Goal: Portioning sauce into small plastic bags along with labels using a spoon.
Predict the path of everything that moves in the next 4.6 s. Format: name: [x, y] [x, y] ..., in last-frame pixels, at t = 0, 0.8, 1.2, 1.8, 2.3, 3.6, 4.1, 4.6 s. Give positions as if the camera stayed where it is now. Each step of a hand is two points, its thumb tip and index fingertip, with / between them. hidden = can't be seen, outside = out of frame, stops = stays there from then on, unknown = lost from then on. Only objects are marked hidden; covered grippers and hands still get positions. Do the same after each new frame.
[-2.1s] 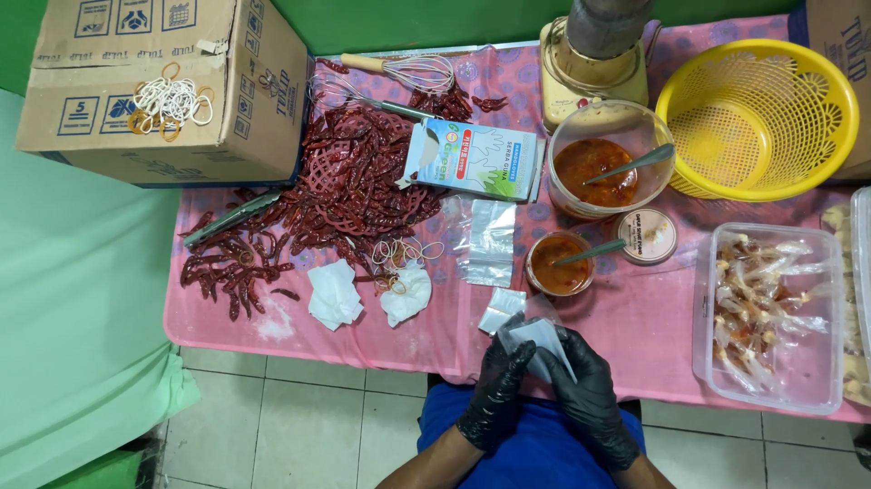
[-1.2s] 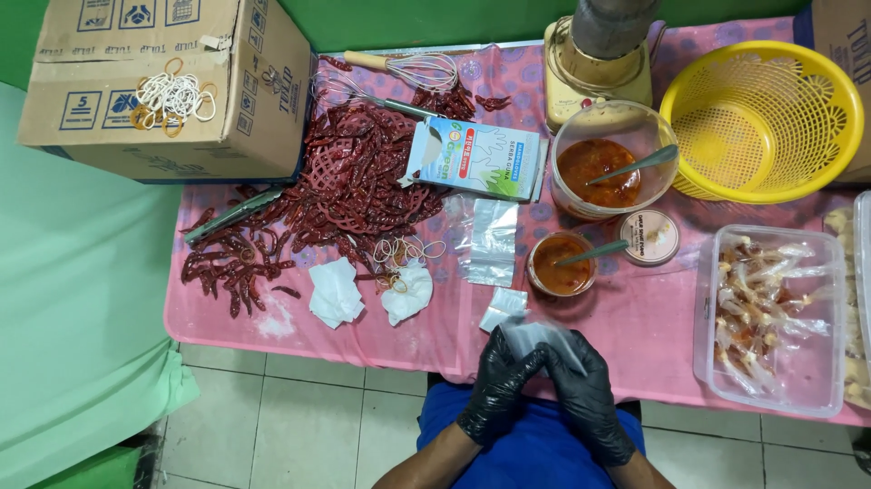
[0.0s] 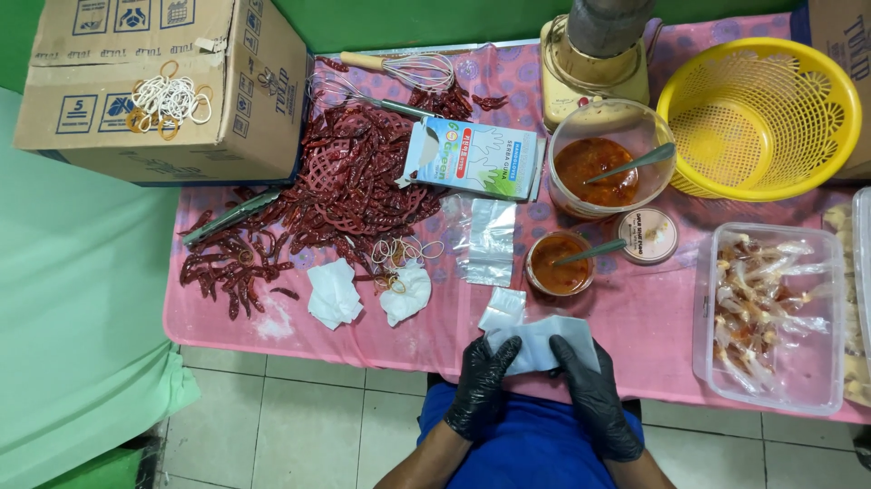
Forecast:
pack of long clear plastic bags: [543, 345] [543, 345] [562, 333] [509, 353] [525, 348] [519, 393] [528, 338] [527, 343]
left hand: [521, 341]/[524, 329] [504, 351]/[509, 332] [493, 338]/[501, 330] [491, 343]/[494, 325] [518, 363]/[508, 338] [520, 373]/[519, 357] [503, 332]/[497, 331] [501, 341]/[494, 338]
right hand: [554, 340]/[551, 339] [567, 342]/[559, 335] [569, 337]/[573, 325] [516, 389]/[510, 358] [531, 351]/[526, 334] [527, 368]/[515, 367] [564, 346]/[538, 326] [603, 338]/[564, 312]

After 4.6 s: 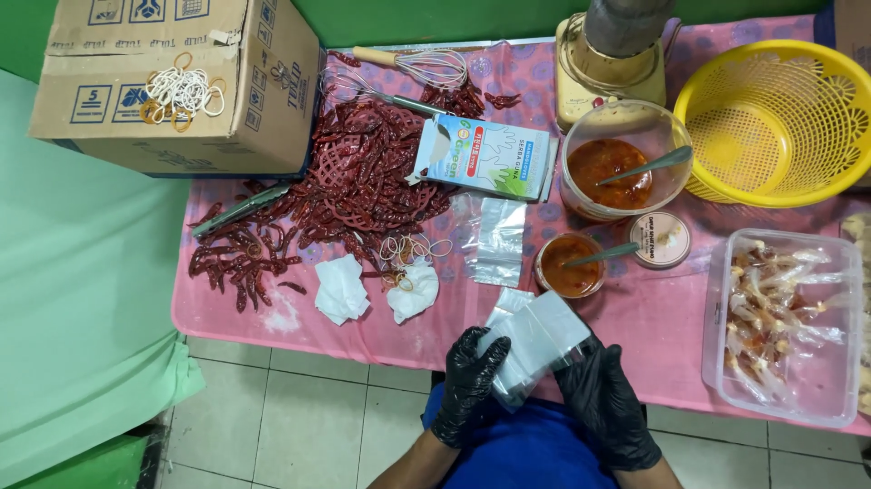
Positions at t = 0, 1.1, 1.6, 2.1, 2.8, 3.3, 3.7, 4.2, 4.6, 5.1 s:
pack of long clear plastic bags: [533, 345] [533, 343] [526, 353] [518, 352] [500, 235] [502, 242] stops
small folded plastic bag: [510, 302] [510, 302] [510, 302] [510, 302] [510, 302] [510, 302] [516, 313] [512, 321] [534, 336] [525, 342]
left hand: [508, 343]/[500, 339] [517, 361]/[510, 367] [506, 364]/[499, 339] [519, 371]/[505, 346] [489, 218]/[477, 206] [508, 259]/[491, 229] [526, 328]/[494, 289] [514, 335]/[487, 301] [525, 343]/[522, 329] [525, 352]/[524, 336]
right hand: [611, 343]/[572, 315] [556, 348]/[555, 321] [538, 346]/[536, 331] [536, 345]/[540, 327] [568, 337]/[567, 315] [557, 342]/[558, 319] [539, 335]/[531, 315] [544, 341]/[546, 321] [543, 341]/[555, 327] [544, 343]/[548, 342]

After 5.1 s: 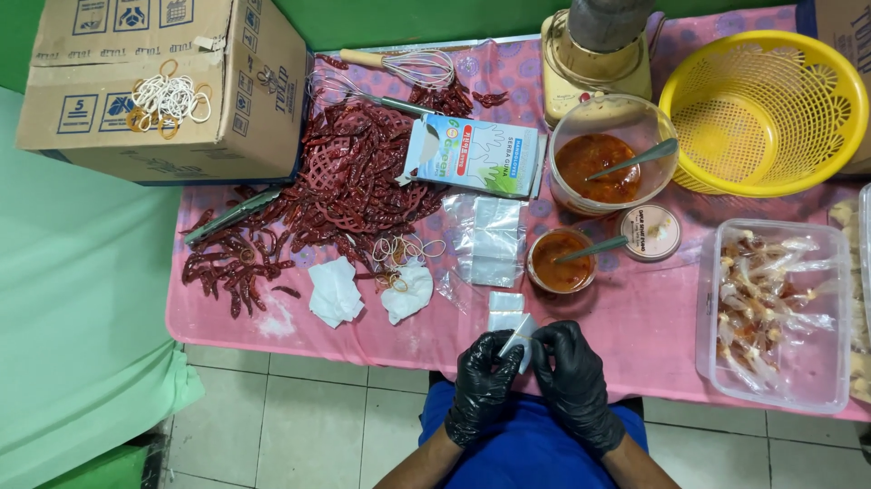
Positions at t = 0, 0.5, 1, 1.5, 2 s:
left hand: [521, 349]/[519, 334] [508, 342]/[510, 330] [524, 344]/[507, 313] [516, 341]/[511, 312] [524, 351]/[515, 317]
right hand: [539, 339]/[543, 339] [573, 328]/[572, 311] [549, 345]/[543, 345] [539, 358]/[536, 331] [539, 349]/[530, 326]

